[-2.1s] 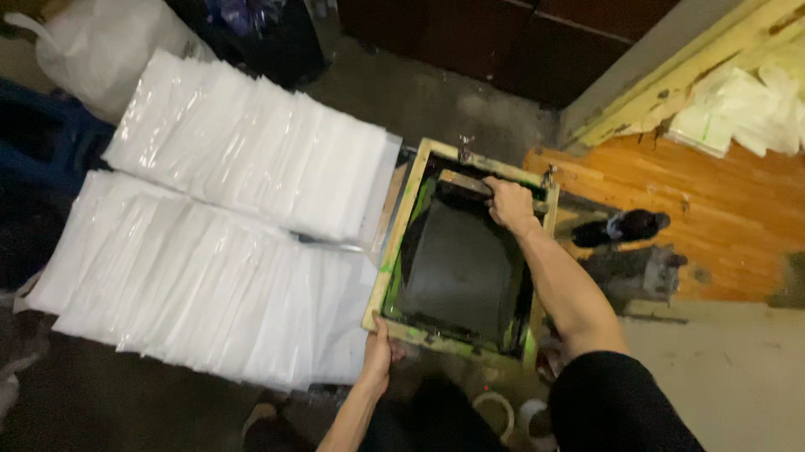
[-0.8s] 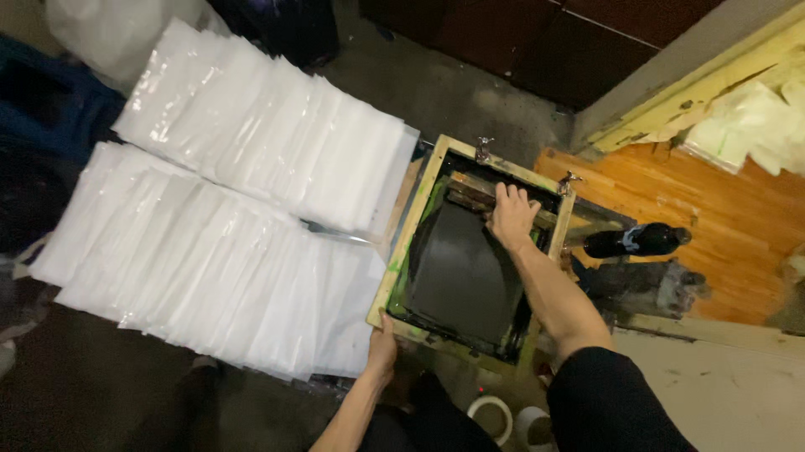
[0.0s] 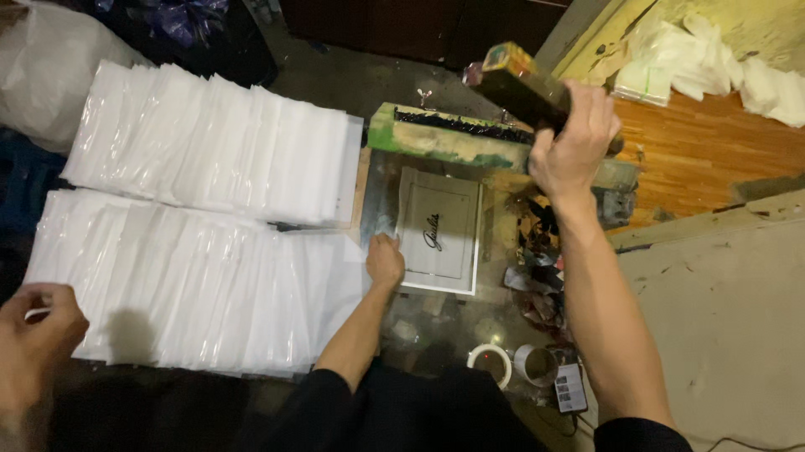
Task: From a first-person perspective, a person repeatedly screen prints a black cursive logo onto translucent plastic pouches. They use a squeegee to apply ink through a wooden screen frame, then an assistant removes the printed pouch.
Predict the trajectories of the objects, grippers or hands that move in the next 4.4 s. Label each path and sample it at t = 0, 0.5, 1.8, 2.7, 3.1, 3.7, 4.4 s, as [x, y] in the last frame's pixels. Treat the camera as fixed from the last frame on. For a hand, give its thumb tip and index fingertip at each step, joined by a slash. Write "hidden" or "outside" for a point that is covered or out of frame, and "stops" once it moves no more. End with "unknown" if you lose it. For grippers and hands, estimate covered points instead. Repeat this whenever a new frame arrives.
wooden squeegee: [543, 100] [553, 62] [545, 65] [546, 70] [540, 71] [538, 68] [534, 66]
wooden screen printing frame: [503, 151] [492, 117] [505, 116] [512, 121] [504, 123] stops
translucent plastic pouch: [438, 230] [196, 214] hidden hidden hidden hidden hidden
translucent plastic pouch: hidden [336, 292] [436, 221] [410, 268] [402, 269] [429, 243] [427, 233]
left hand: [394, 240]/[389, 243] [193, 265]/[160, 269] [443, 231]/[433, 215] [419, 222]/[404, 213] [411, 218]/[406, 219] [451, 205]/[460, 177] [459, 218]/[448, 194]
right hand: [552, 131]/[562, 88] [565, 79]/[583, 74] [545, 86]/[572, 42] [550, 90]/[576, 35] [542, 92]/[570, 49] [538, 89]/[568, 48] [536, 89]/[558, 46]

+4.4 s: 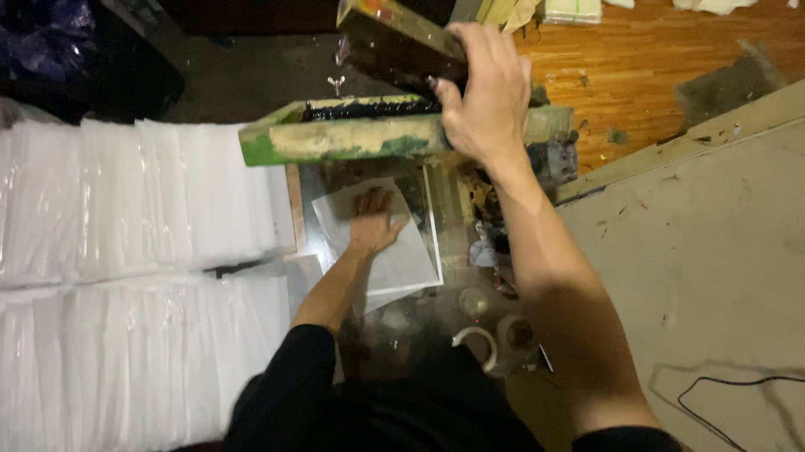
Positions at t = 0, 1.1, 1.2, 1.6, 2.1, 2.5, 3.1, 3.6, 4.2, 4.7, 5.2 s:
wooden squeegee: [430, 60] [426, 76] [425, 76] [424, 79] [427, 77] [431, 218] [387, 147] [406, 265] [382, 159] [433, 196] [437, 40]
wooden screen printing frame: [409, 132] [408, 136] [408, 137] [407, 138] [407, 137] [388, 197] [386, 219] [384, 226] [387, 219] [388, 193] [416, 119]
translucent plastic pouch: [377, 244] [381, 230] [382, 230] [383, 228] [382, 232] [374, 292] [374, 292] [374, 292] [374, 292] [374, 292] [307, 257]
left hand: [408, 218]/[391, 193] [407, 272]/[395, 234] [405, 269]/[393, 229] [410, 266]/[393, 227] [413, 264]/[391, 224] [337, 308]/[317, 288] [312, 320]/[342, 320] [313, 324]/[342, 322] [311, 322]/[338, 316] [338, 281]/[322, 263] [282, 293]/[284, 301]
right hand: [441, 85]/[450, 34] [438, 96]/[448, 29] [434, 96]/[445, 32] [431, 99]/[442, 52] [435, 99]/[447, 49] [443, 229]/[445, 207] [385, 166]/[378, 137] [407, 285]/[400, 256] [388, 162]/[377, 150] [462, 224]/[449, 187] [452, 74]/[463, 13]

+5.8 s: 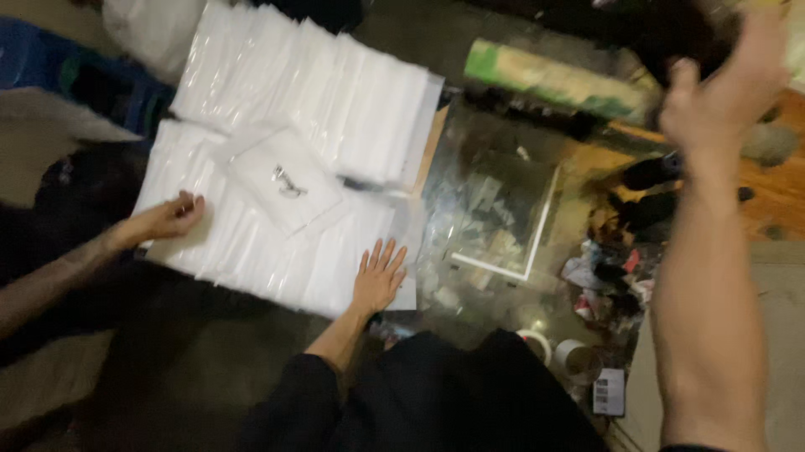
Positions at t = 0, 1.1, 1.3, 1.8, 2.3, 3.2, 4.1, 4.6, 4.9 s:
wooden squeegee: [698, 38] [670, 31] [671, 31] [657, 52] [646, 75] [532, 127] [499, 230] [503, 214] [580, 172]
wooden screen printing frame: [616, 98] [603, 93] [603, 95] [599, 113] [585, 126] [500, 190] [497, 192] [497, 188] [542, 158]
translucent plastic pouch: [380, 249] [508, 200] [513, 197] [504, 212] stops
left hand: [405, 272]/[405, 248] [525, 235]/[524, 206] [530, 234]/[525, 200] [471, 237]/[463, 207] [472, 240]/[464, 208] [436, 270]/[419, 244] [412, 263]/[419, 265] [410, 264]/[408, 272] [438, 213]/[437, 197]
right hand: [674, 66]/[732, 12] [658, 67]/[705, 15] [661, 67]/[706, 15] [651, 92]/[698, 40] [641, 112]/[675, 63] [520, 141]/[530, 115] [499, 242]/[495, 220] [497, 233]/[500, 203] [595, 204]/[606, 163]

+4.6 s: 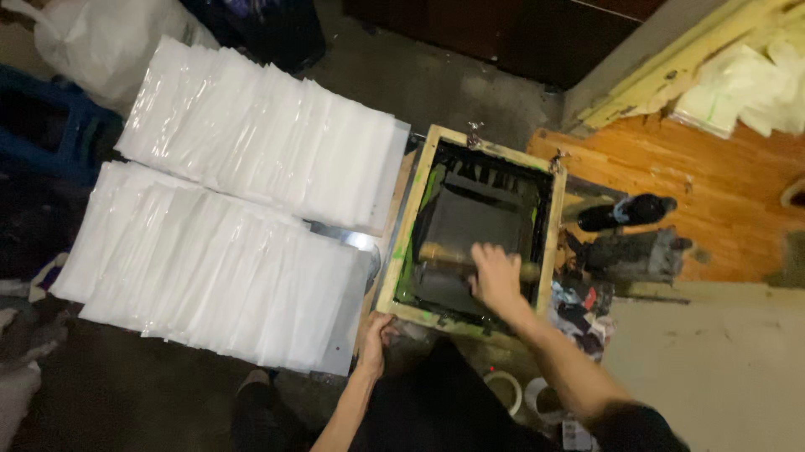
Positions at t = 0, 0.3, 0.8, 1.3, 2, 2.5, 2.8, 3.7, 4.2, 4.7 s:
wooden squeegee: [479, 262] [558, 239] [620, 104] [605, 60] [625, 120] [622, 116] [566, 166] [482, 241] [470, 303] [492, 201]
wooden screen printing frame: [473, 237] [521, 221] [560, 159] [554, 129] [577, 168] [576, 165] [537, 190] [469, 234] stops
translucent plastic pouch: [488, 274] [488, 274] [412, 251] [218, 253] [341, 230] [341, 230] [341, 230] [341, 230] hidden hidden
translucent plastic pouch: hidden hidden hidden [326, 311] [465, 250] [475, 250] [482, 253] hidden hidden hidden
left hand: [388, 314]/[387, 323] [419, 269]/[418, 251] [364, 265]/[361, 271] [279, 275]/[242, 265] [497, 277]/[497, 248] [509, 275]/[506, 246] [499, 262]/[489, 235] [405, 309]/[386, 308] [400, 316]/[381, 308] [400, 313]/[382, 308]
right hand: [474, 281]/[476, 252] [574, 269]/[583, 234] [620, 128]/[647, 97] [630, 122]/[631, 97] [622, 145]/[662, 101] [621, 137]/[660, 105] unknown

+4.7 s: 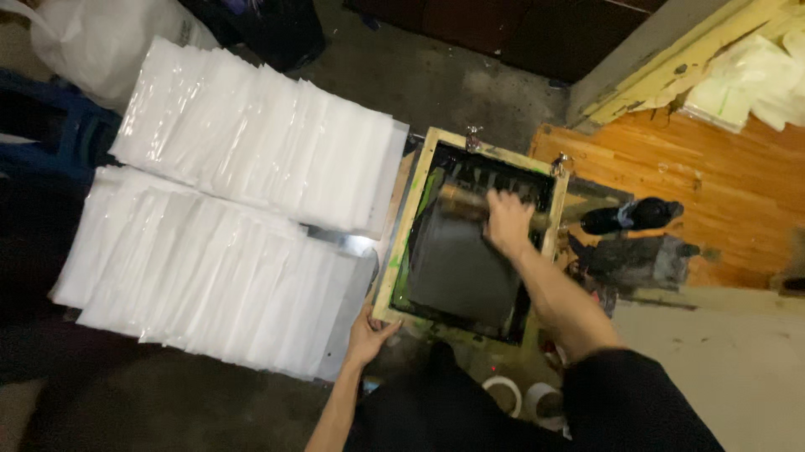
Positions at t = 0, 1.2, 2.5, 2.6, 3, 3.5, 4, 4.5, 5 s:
wooden squeegee: [494, 208] [615, 56] [638, 133] [639, 134] [606, 165] [503, 182] [475, 292] [487, 216] [486, 310]
wooden screen printing frame: [472, 240] [556, 137] [575, 179] [574, 178] [543, 201] [468, 240] [472, 236] [472, 228] [480, 237]
translucent plastic pouch: hidden [252, 248] [179, 330] [170, 339] hidden hidden hidden hidden hidden
translucent plastic pouch: hidden [333, 313] [465, 251] [464, 250] [245, 213] stops
left hand: [401, 322]/[383, 318] [215, 266]/[214, 276] [495, 276]/[489, 247] [494, 277]/[488, 247] [479, 276]/[468, 247] [404, 325]/[388, 308] [408, 327]/[385, 311] [403, 316]/[380, 305] [412, 316]/[387, 303]
right hand: [491, 223]/[490, 199] [623, 127]/[637, 128] [639, 172]/[672, 130] [639, 171]/[670, 130] [612, 216]/[642, 178] [491, 199]/[495, 180] [468, 313]/[472, 286] [484, 230]/[483, 208] [481, 319]/[483, 296]

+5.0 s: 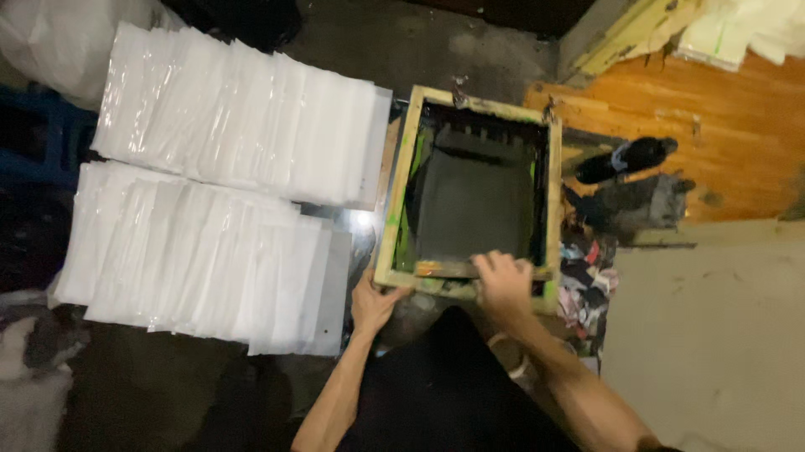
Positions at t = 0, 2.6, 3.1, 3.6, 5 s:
wooden squeegee: [484, 271] hidden [613, 73] [478, 206] [474, 185]
wooden screen printing frame: [472, 198] hidden [558, 126] [459, 197] [455, 195]
translucent plastic pouch: hidden [478, 202] [469, 219] hidden hidden
left hand: [411, 283]/[385, 273] [520, 238]/[520, 205] [515, 243]/[506, 208] [410, 289]/[382, 261] [395, 291]/[369, 273]

